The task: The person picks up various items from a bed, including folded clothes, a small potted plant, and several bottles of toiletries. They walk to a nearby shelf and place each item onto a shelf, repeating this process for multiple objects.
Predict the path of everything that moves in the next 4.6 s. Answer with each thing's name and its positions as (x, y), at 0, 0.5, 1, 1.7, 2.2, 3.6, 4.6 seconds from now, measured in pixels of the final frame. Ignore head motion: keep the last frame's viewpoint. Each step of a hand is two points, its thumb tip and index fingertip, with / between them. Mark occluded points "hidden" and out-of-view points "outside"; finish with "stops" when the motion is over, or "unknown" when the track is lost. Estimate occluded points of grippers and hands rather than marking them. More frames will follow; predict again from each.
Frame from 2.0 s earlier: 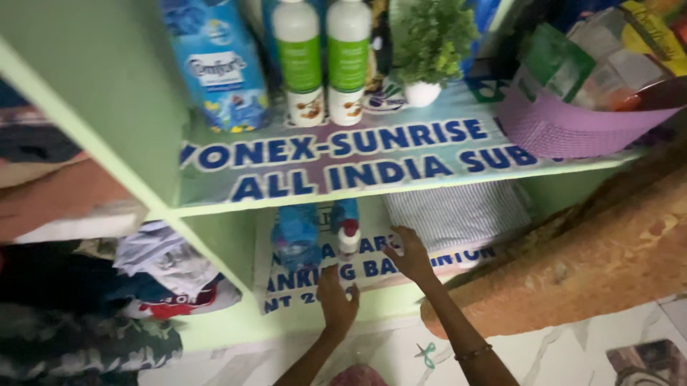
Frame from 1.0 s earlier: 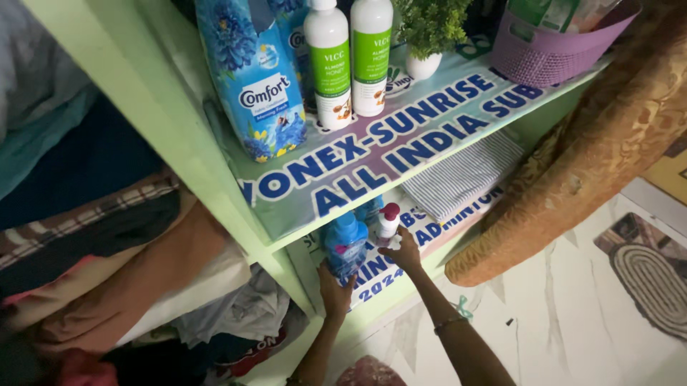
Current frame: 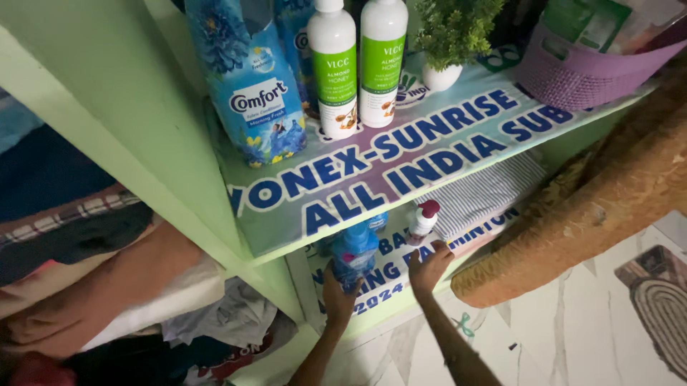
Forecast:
blue fabric softener bottle with pink label: (354, 253) (356, 252) (380, 250) (400, 230) stops
darker blue bottle: (377, 222) (377, 229) (332, 261) (329, 254) (354, 243) (391, 225) hidden
left hand: (362, 280)/(333, 261) (364, 278)/(340, 261) (381, 272)/(358, 255) (341, 278)/(310, 269) (347, 236)/(335, 227) outside unknown
right hand: (413, 249)/(433, 238) (374, 192)/(373, 178) (394, 200)/(392, 187) (429, 203)/(434, 183) (409, 216)/(414, 186) outside unknown

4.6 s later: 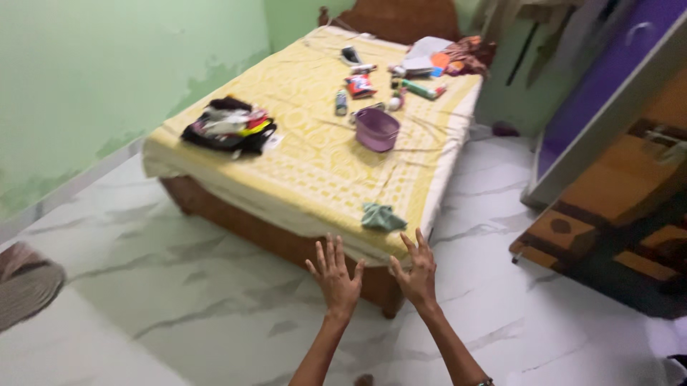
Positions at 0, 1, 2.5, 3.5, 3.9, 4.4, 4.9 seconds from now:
small white pot with bright pink flowers: (396, 100) (396, 100) (396, 100) (395, 70) (406, 116) (407, 168) (328, 270)
left hand: (363, 260)/(337, 236) (487, 137)/(473, 120) (410, 100)/(395, 91) (413, 109)/(400, 107) (423, 139)/(411, 139) (411, 192)/(408, 197) (333, 279)/(331, 315)
right hand: (391, 259)/(404, 233) (495, 135)/(503, 121) (399, 101)/(401, 103) (390, 82)/(385, 80) (408, 136)/(396, 139) (404, 199)/(389, 205) (330, 317)/(302, 323)

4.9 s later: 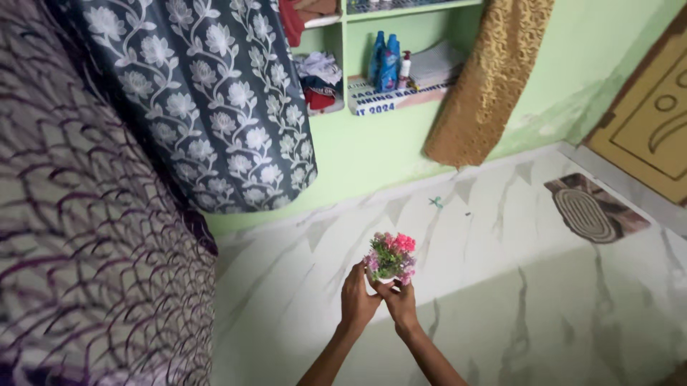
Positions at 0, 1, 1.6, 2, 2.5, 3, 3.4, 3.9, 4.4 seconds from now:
small white pot with bright pink flowers: (390, 261) (387, 113) (350, 107) (342, 107) (333, 101) (335, 101) (336, 72) (336, 72) hidden
left hand: (392, 283)/(367, 260) (391, 131)/(378, 121) (355, 126)/(344, 120) (347, 127)/(335, 120) (341, 120)/(328, 115) (341, 121)/(327, 115) (363, 124)/(353, 113) (418, 124)/(415, 107) (487, 204)/(498, 175)
right hand: (375, 283)/(382, 268) (387, 145)/(391, 137) (378, 139)/(380, 137) (363, 128)/(369, 122) (351, 131)/(354, 116) (350, 131)/(353, 115) (374, 129)/(381, 114) (442, 138)/(456, 122) (494, 231)/(524, 218)

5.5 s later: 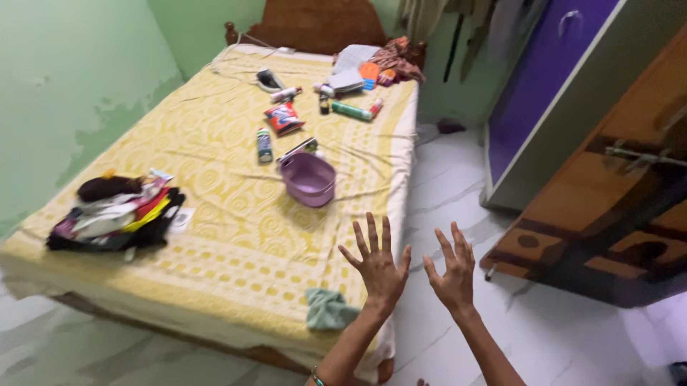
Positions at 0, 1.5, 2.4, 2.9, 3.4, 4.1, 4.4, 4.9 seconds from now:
white pump bottle with maroon top: (323, 89) (323, 89) (323, 89) (323, 89) (333, 94) (334, 97) (334, 90) (352, 87)
left hand: (410, 245)/(384, 216) (447, 92)/(435, 73) (384, 84)/(368, 73) (363, 84)/(349, 76) (358, 84)/(343, 77) (353, 83)/(339, 78) (353, 84)/(338, 81) (360, 79)/(343, 71)
right hand: (423, 258)/(436, 229) (456, 95)/(459, 78) (395, 77)/(390, 67) (370, 98)/(364, 94) (344, 90)/(338, 88) (340, 94)/(337, 93) (335, 84)/(333, 83) (352, 63)/(351, 73)

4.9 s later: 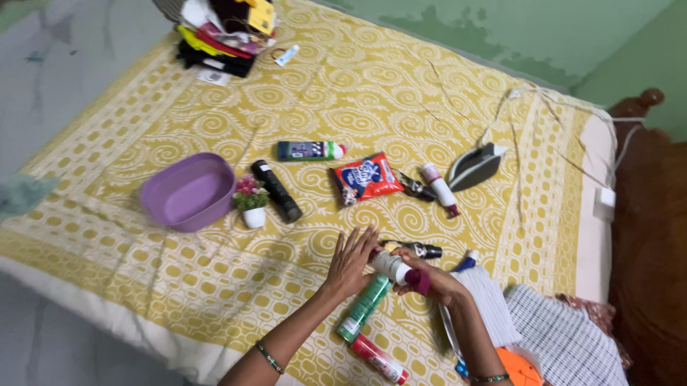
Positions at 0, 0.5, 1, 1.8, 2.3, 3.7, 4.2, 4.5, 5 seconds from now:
white pump bottle with maroon top: (397, 269) (309, 232) (137, 249) outside outside outside outside outside outside
left hand: (376, 275)/(375, 232) (317, 259)/(297, 246) (171, 284)/(145, 272) outside outside outside outside outside outside
right hand: (406, 256)/(393, 257) (308, 255)/(312, 230) (136, 281)/(144, 248) outside outside outside outside outside outside

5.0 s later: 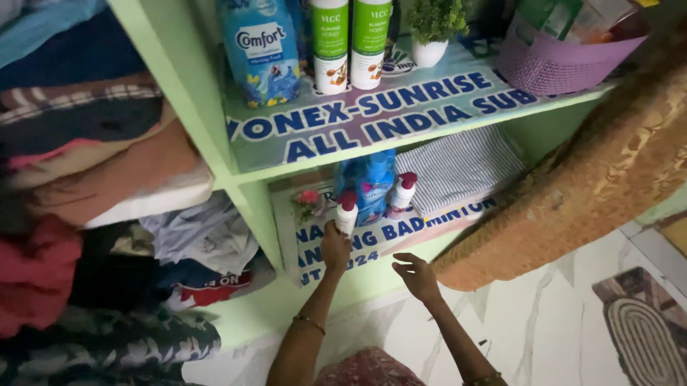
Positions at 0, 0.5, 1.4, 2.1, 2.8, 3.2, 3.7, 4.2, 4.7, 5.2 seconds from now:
left hand: (347, 237)/(336, 222) (344, 227)/(331, 211) (423, 239)/(416, 215) outside/(611, 376) outside unknown
right hand: (394, 265)/(395, 256) (399, 257)/(400, 250) (447, 229)/(463, 212) outside unknown

